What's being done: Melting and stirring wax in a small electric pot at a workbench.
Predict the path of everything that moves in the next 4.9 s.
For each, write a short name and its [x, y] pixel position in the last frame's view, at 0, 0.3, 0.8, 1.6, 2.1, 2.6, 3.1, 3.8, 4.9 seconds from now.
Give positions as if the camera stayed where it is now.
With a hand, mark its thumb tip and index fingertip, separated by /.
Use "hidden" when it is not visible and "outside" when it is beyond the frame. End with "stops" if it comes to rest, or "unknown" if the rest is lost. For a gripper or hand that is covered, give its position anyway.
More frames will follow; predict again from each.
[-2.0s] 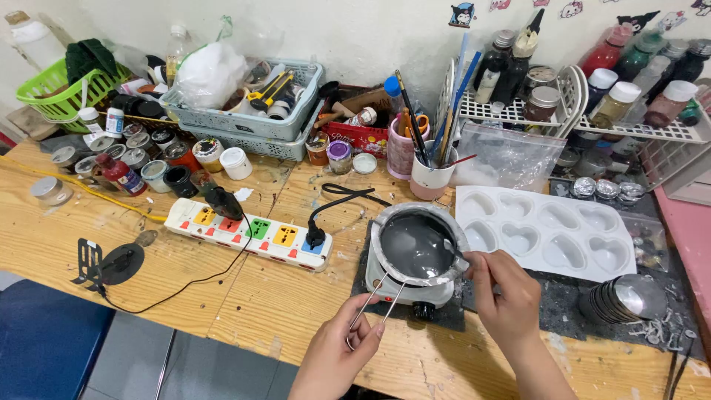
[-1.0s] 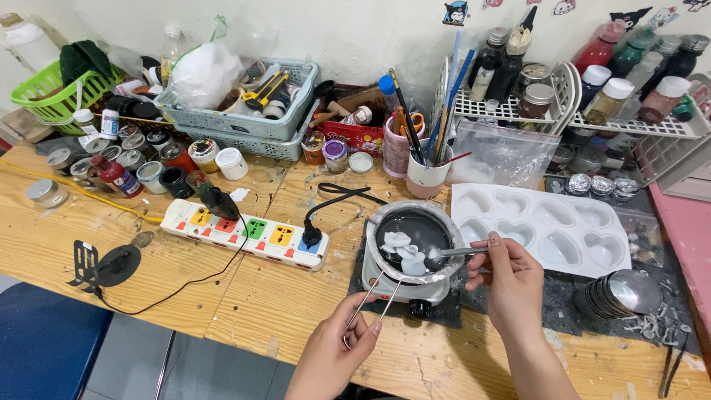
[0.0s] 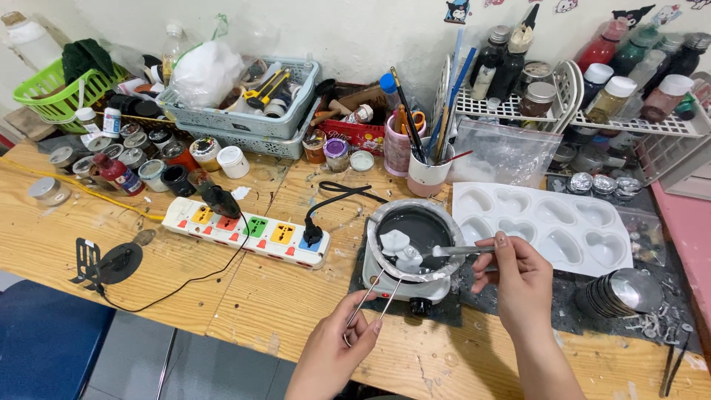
metal spoon: [449, 251] [445, 254] [447, 246] [450, 263] [449, 274] [446, 275] [467, 270] outside [442, 257]
left hand: [379, 328]/[375, 298] [380, 329]/[377, 298] [381, 328]/[376, 298] [380, 329]/[378, 298] [382, 329]/[376, 300] [382, 328]/[377, 300] [381, 330]/[376, 300] [358, 320]/[353, 293] [383, 333]/[376, 302]
right hand: [503, 236]/[479, 244] [490, 243]/[469, 250] [495, 248]/[476, 247] [513, 260]/[491, 262] [509, 298]/[492, 290] [500, 302]/[486, 295] [540, 273]/[513, 271] outside [475, 249]/[457, 253]

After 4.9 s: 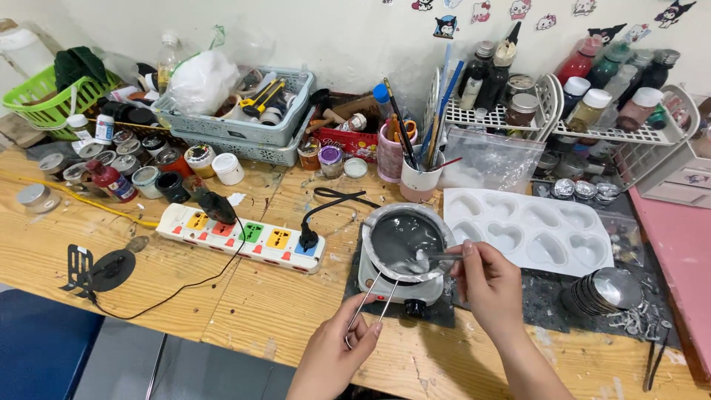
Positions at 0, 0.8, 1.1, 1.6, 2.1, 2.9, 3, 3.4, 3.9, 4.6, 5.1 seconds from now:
metal spoon: [435, 257] [446, 252] [442, 260] [436, 262] [443, 268] [445, 271] [445, 271] [445, 272] [446, 272] [443, 264] [447, 265]
right hand: [466, 248]/[449, 253] [470, 264]/[469, 259] [464, 257]/[456, 259] [483, 254]/[465, 259] [497, 274]/[481, 270] [502, 285]/[484, 284] [502, 286]/[485, 284] [500, 288]/[486, 288] [495, 290]/[483, 286] [502, 254]/[481, 259] [511, 255]/[489, 261]

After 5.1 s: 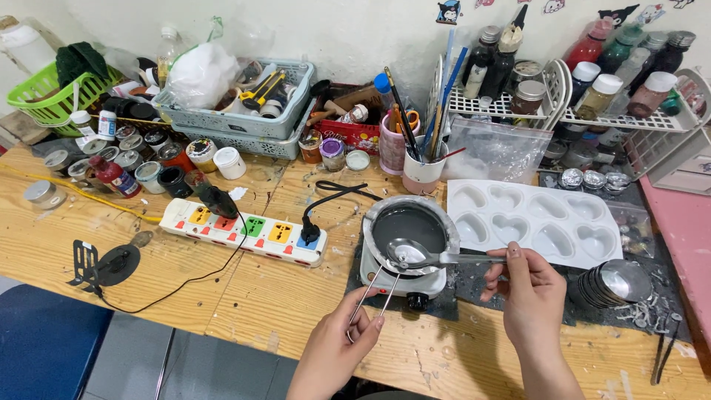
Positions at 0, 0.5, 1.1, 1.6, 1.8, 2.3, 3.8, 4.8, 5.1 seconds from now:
metal spoon: [449, 258] [459, 263] [469, 257] [540, 247] [670, 271] outside [438, 260] [450, 242] [447, 248]
left hand: [382, 324]/[374, 293] [383, 321]/[376, 293] [384, 322]/[376, 292] [381, 328]/[376, 294] [375, 333]/[372, 297] [352, 324]/[345, 297] [384, 329]/[377, 293] stops
right hand: [515, 248]/[492, 253] [524, 259]/[502, 261] [541, 255]/[518, 257] [634, 256]/[604, 255] outside outside [466, 253]/[451, 258] [507, 250]/[491, 247] [466, 248]/[460, 246]

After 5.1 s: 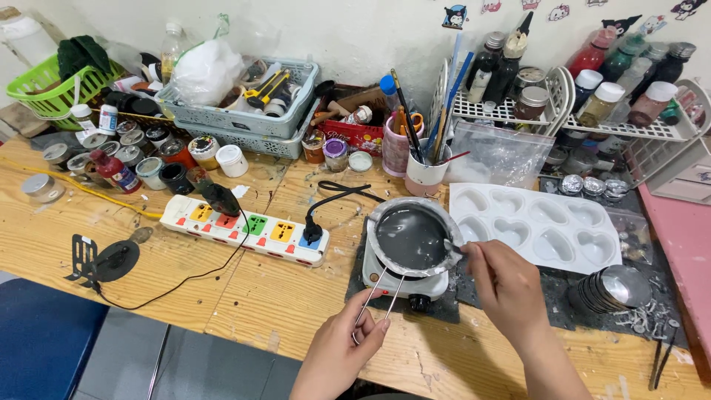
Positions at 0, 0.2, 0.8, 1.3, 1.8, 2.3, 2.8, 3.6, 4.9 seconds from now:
metal spoon: [453, 249] [442, 258] [442, 258] [449, 267] [446, 269] [444, 269] [449, 260] [456, 268] [496, 310]
left hand: [386, 328]/[379, 294] [388, 329]/[379, 295] [387, 330]/[380, 295] [388, 331]/[379, 297] [389, 330]/[381, 297] [389, 329]/[380, 296] [390, 329]/[382, 295] [390, 330]/[384, 295] [370, 328]/[366, 292]
right hand: [472, 250]/[466, 248] [474, 248]/[458, 255] [495, 256]/[475, 259] [512, 283]/[492, 278] [502, 295]/[487, 289] [498, 299]/[486, 291] [513, 254]/[487, 259] [530, 270]/[504, 269] [517, 367]/[521, 338]

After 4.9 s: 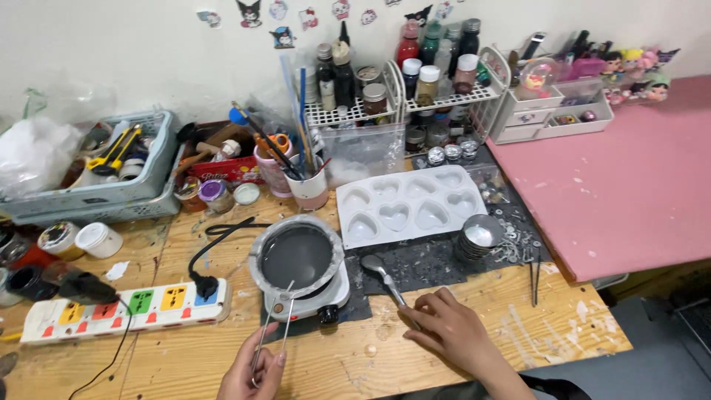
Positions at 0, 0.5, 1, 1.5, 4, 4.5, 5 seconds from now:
black tweezers: [534, 279] [537, 267] [553, 235] [368, 278] [548, 245] [538, 288] [515, 279]
right hand: [407, 336]/[403, 309] [536, 274]/[558, 277] [557, 255]/[565, 254] [363, 281]/[365, 275] [554, 249]/[561, 246] [528, 283]/[536, 269] [402, 324]/[414, 313]

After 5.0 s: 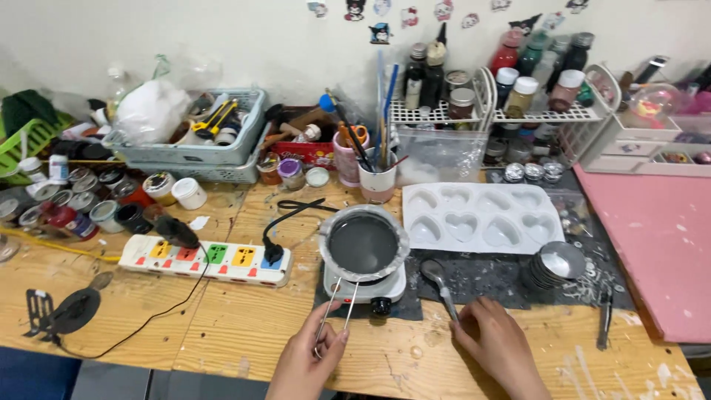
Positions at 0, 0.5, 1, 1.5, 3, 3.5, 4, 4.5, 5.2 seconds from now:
metal spoon: [444, 293] [471, 261] [393, 242] [382, 252] [382, 252] [393, 246] [386, 255] [382, 250] [379, 249]
right hand: [455, 324]/[470, 317] [498, 272]/[493, 265] [401, 252]/[395, 242] [408, 246]/[394, 244] [409, 249]/[396, 244] [424, 243]/[411, 239] [400, 253]/[390, 250] [412, 245]/[399, 241] [407, 250]/[395, 248]

